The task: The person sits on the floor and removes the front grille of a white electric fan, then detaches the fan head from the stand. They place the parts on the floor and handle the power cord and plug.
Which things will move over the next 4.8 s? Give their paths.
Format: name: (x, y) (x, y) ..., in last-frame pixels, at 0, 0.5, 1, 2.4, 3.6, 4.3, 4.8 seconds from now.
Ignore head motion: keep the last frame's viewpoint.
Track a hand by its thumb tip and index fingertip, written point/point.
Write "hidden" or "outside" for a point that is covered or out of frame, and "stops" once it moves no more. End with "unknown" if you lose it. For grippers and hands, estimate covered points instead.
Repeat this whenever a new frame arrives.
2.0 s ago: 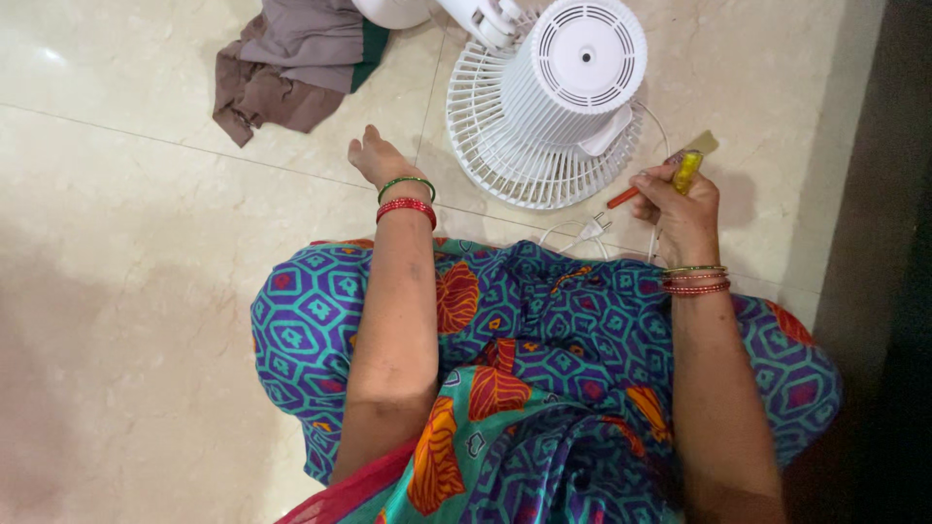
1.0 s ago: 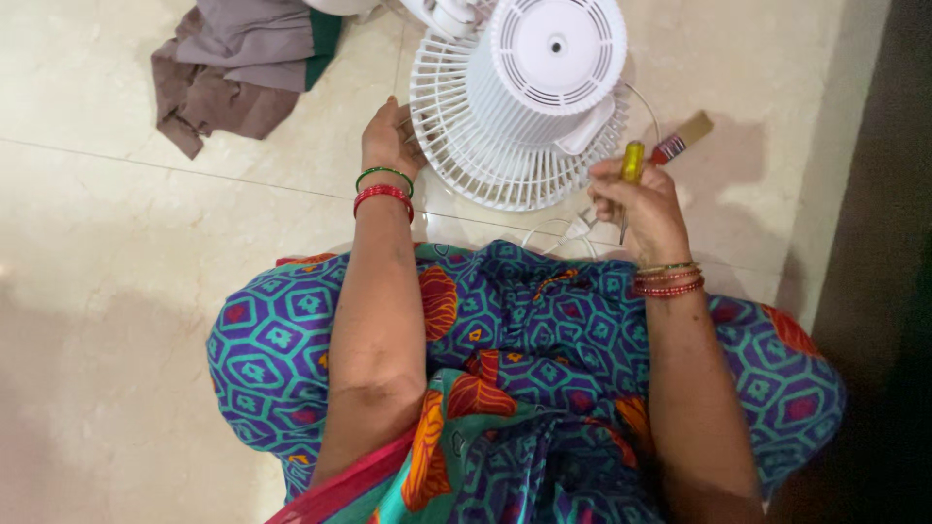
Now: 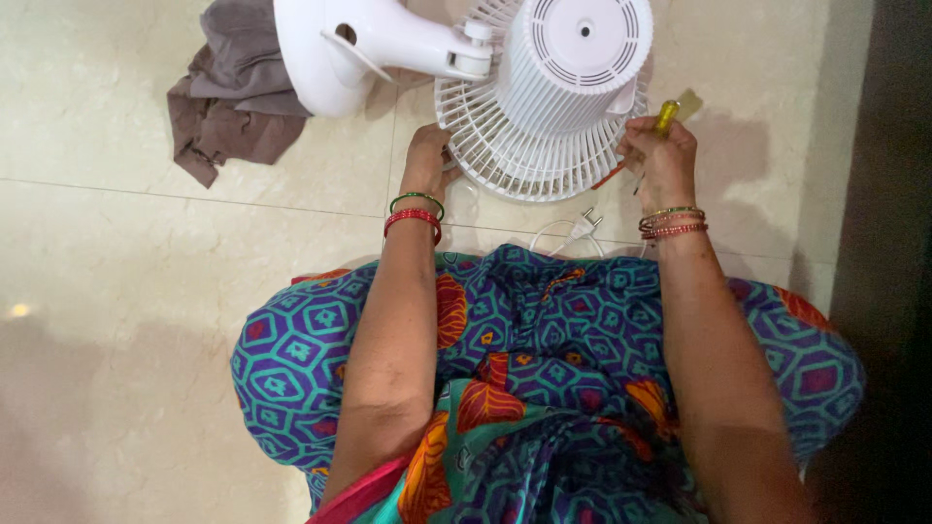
yellow-handled screwdriver: (661, 127) (684, 84) (614, 190) (601, 209) (598, 191) stops
left hand: (446, 133)/(453, 123) (476, 171)/(473, 164) (539, 230)/(550, 229) (547, 230)/(549, 219) (557, 207)/(541, 196) stops
right hand: (633, 133)/(635, 126) (655, 90)/(657, 82) (582, 193)/(591, 188) (577, 214)/(587, 206) (566, 190)/(581, 189) (563, 189)/(576, 192) (573, 190)/(580, 188)

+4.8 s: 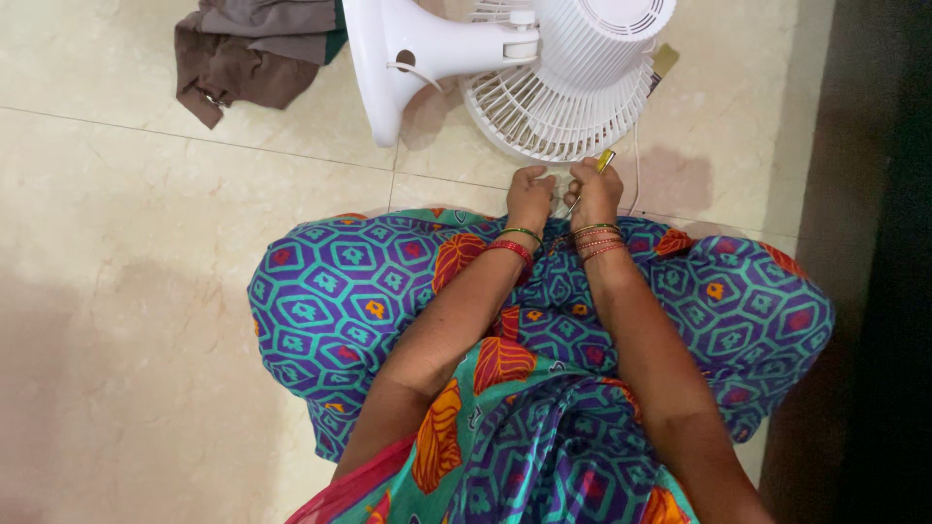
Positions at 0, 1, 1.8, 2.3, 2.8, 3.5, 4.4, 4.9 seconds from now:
yellow-handled screwdriver: (599, 167) (605, 154) (598, 155) stops
left hand: (553, 177)/(544, 169) (571, 199)/(570, 174) stops
right hand: (578, 161)/(585, 161) (599, 158)/(613, 140) (596, 161)/(604, 144) (600, 160)/(607, 146) (600, 161)/(601, 146) (597, 149)/(606, 128) (599, 150)/(604, 127) (611, 156)/(600, 124)

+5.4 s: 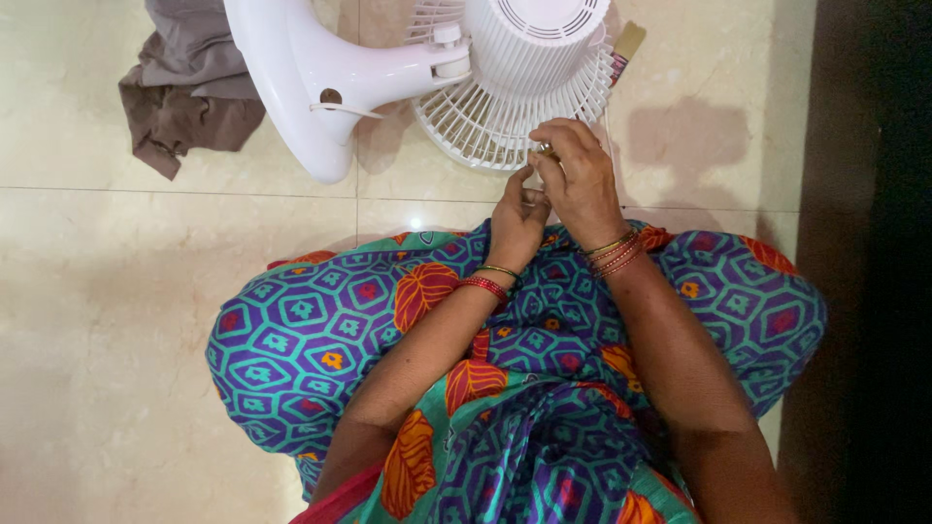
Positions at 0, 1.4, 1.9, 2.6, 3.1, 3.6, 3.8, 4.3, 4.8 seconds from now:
left hand: (544, 202)/(531, 167) (540, 207)/(527, 172) (541, 205)/(529, 173) (545, 206)/(520, 163) (548, 215)/(521, 171) (552, 218)/(518, 166) stops
right hand: (538, 156)/(538, 134) (552, 151)/(541, 126) (536, 154)/(535, 122) (545, 155)/(552, 122) (550, 155)/(541, 121) (538, 153)/(544, 123) (540, 153)/(546, 132) (540, 152)/(541, 127) (553, 149)/(546, 124)

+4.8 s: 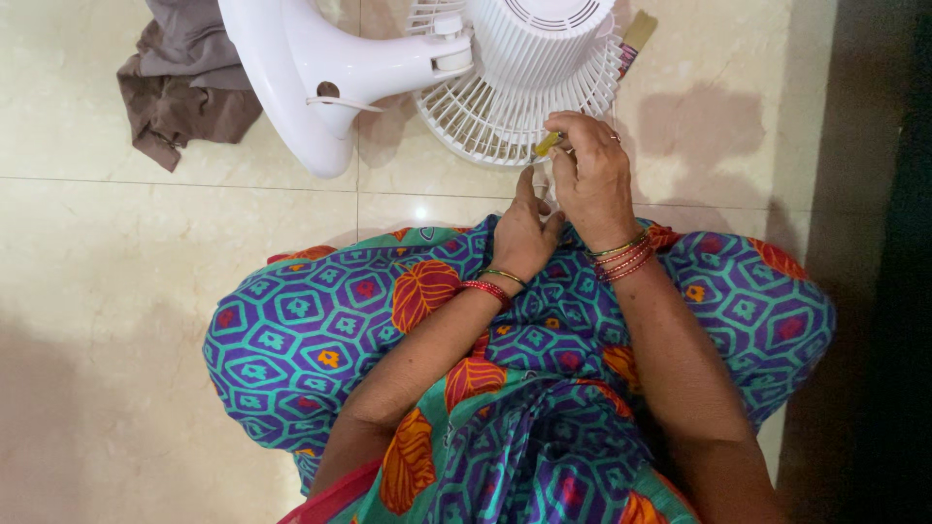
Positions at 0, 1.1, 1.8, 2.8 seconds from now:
right hand: (561, 148)/(554, 123) (566, 152)/(546, 138) (565, 163)/(537, 155) (556, 158)/(550, 133)

